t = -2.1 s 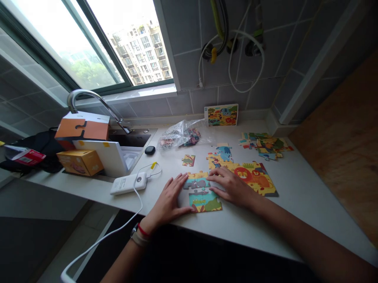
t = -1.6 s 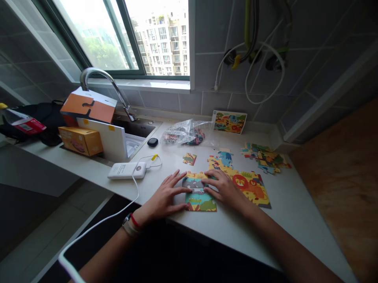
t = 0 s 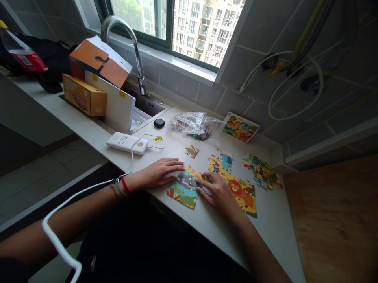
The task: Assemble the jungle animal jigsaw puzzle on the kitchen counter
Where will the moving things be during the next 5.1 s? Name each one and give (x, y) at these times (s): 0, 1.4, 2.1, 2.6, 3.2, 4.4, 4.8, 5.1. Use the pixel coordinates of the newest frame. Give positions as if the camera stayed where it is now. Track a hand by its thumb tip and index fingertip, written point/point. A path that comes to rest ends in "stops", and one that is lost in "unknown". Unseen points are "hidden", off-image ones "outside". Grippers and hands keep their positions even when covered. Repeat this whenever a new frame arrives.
left hand: (177, 179)/(187, 171) (177, 178)/(180, 178) (177, 197)/(188, 182) (184, 210)/(195, 178) (191, 208)/(203, 184) (182, 168)/(186, 153) (191, 159)/(196, 146) (192, 157)/(199, 147)
right hand: (199, 188)/(195, 182) (199, 189)/(195, 182) (197, 192)/(193, 182) (194, 200)/(190, 189) (225, 172)/(220, 170) (269, 166)/(249, 166) (277, 167)/(252, 167) (271, 166)/(247, 167)

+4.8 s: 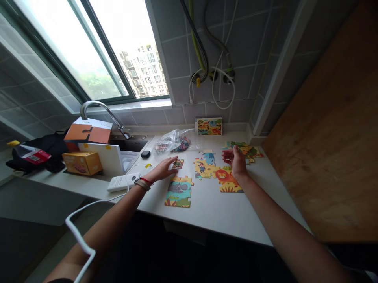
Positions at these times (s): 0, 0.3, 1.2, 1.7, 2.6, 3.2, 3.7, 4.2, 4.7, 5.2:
puzzle piece with leaf pattern: (178, 164) (179, 165) (187, 160) (186, 161) (186, 160) (185, 160) (185, 160) (186, 160) (187, 163) hidden
green puzzle piece: hidden hidden hidden hidden hidden hidden (249, 150) (255, 150) (249, 155) (226, 161)
blue puzzle pieces: (241, 160) (241, 160) (241, 160) (237, 156) (241, 158) hidden hidden (246, 171) stops
left hand: (178, 170)/(179, 158) (178, 168)/(182, 158) (188, 161)/(190, 160) (188, 160)/(191, 162) (188, 159)/(190, 163) (189, 160)/(191, 163) (188, 160)/(190, 163) (189, 161)/(191, 162) (191, 164)/(195, 162) (195, 172)/(200, 164)
right hand: (236, 143)/(224, 152) (231, 145)/(220, 154) (248, 142)/(244, 146) (233, 157)/(241, 149) (245, 152)/(249, 148) (236, 152)/(243, 147) (244, 151)/(249, 146) (250, 151)/(254, 147) (242, 147)/(248, 147) (219, 162)/(225, 166)

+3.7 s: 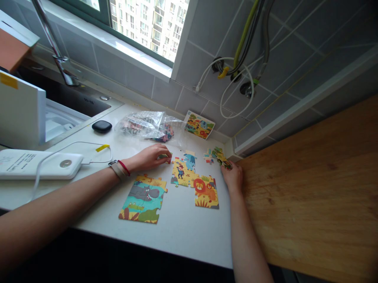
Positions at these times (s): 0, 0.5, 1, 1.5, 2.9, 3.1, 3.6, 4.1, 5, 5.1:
green puzzle piece: (227, 164) (233, 168) (230, 172) (208, 172) (212, 184) (215, 175) (211, 171) (210, 170) stops
left hand: (170, 158)/(171, 162) (171, 160)/(172, 162) (173, 165)/(177, 164) (174, 176)/(183, 168) (175, 174)/(179, 172) stops
right hand: (223, 165)/(227, 160) (229, 167)/(231, 164) (228, 163)/(229, 163) (201, 170)/(204, 175) (208, 182)/(208, 175) (213, 169)/(212, 166) (207, 173)/(207, 166) (211, 171)/(209, 164) (207, 172)/(205, 166) (208, 171)/(205, 164)

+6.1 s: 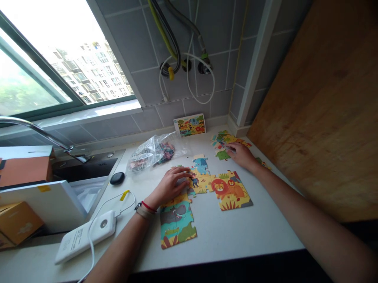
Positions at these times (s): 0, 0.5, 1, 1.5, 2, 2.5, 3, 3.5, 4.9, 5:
green and yellow puzzle piece: hidden hidden (225, 139) (224, 138) (208, 168) (202, 200) (197, 203) (194, 204) (191, 204) (190, 204)
left hand: (190, 181)/(194, 178) (183, 174)/(187, 174) (182, 172)/(185, 174) (177, 169)/(181, 171) (178, 170)/(182, 171) (188, 187)/(191, 179) (187, 203)/(188, 168) (180, 205)/(183, 167) (179, 254)/(175, 213) (178, 253)/(176, 218)
right hand: (226, 150)/(223, 146) (230, 149)/(225, 144) (230, 143)/(228, 141) (219, 135)/(218, 130) (203, 171)/(201, 163) (201, 211)/(196, 198) (201, 214)/(194, 207) (198, 213)/(191, 206) (195, 213)/(187, 203) (195, 213)/(187, 203)

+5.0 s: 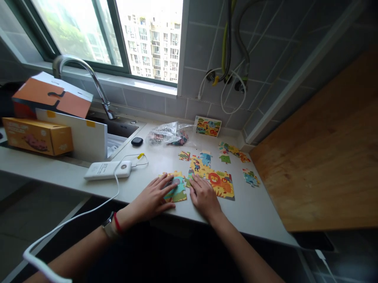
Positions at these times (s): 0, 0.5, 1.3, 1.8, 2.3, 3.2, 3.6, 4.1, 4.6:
hippo puzzle section: (174, 187) (173, 184) (178, 173) (177, 172) (178, 172) (178, 173) stops
left hand: (173, 206)/(177, 185) (168, 197)/(176, 184) (177, 184)/(180, 177) (176, 183)/(183, 177) (176, 183)/(184, 179) (180, 169)/(184, 165) (189, 164)/(190, 165) (191, 163)/(189, 166) (191, 162)/(189, 167)
right hand: (192, 188)/(187, 180) (193, 188)/(187, 180) (192, 188)/(188, 180) (192, 188)/(188, 181) (192, 187)/(188, 180) (195, 182)/(190, 175) (200, 165)/(194, 164) (198, 167)/(193, 167) (198, 167)/(193, 167)

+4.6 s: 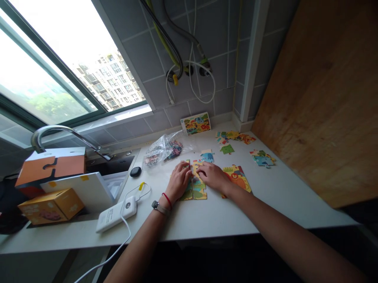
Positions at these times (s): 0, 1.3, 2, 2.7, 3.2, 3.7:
left hand: (190, 171)/(192, 176) (190, 170)/(192, 164) (192, 171)/(195, 160) (190, 189)/(189, 173) (192, 193)/(190, 177) (192, 193)/(191, 178)
right hand: (200, 172)/(196, 175) (200, 172)/(196, 175) (201, 173)/(196, 175) (206, 161)/(200, 161) (234, 149)/(227, 147) (229, 185)/(227, 170)

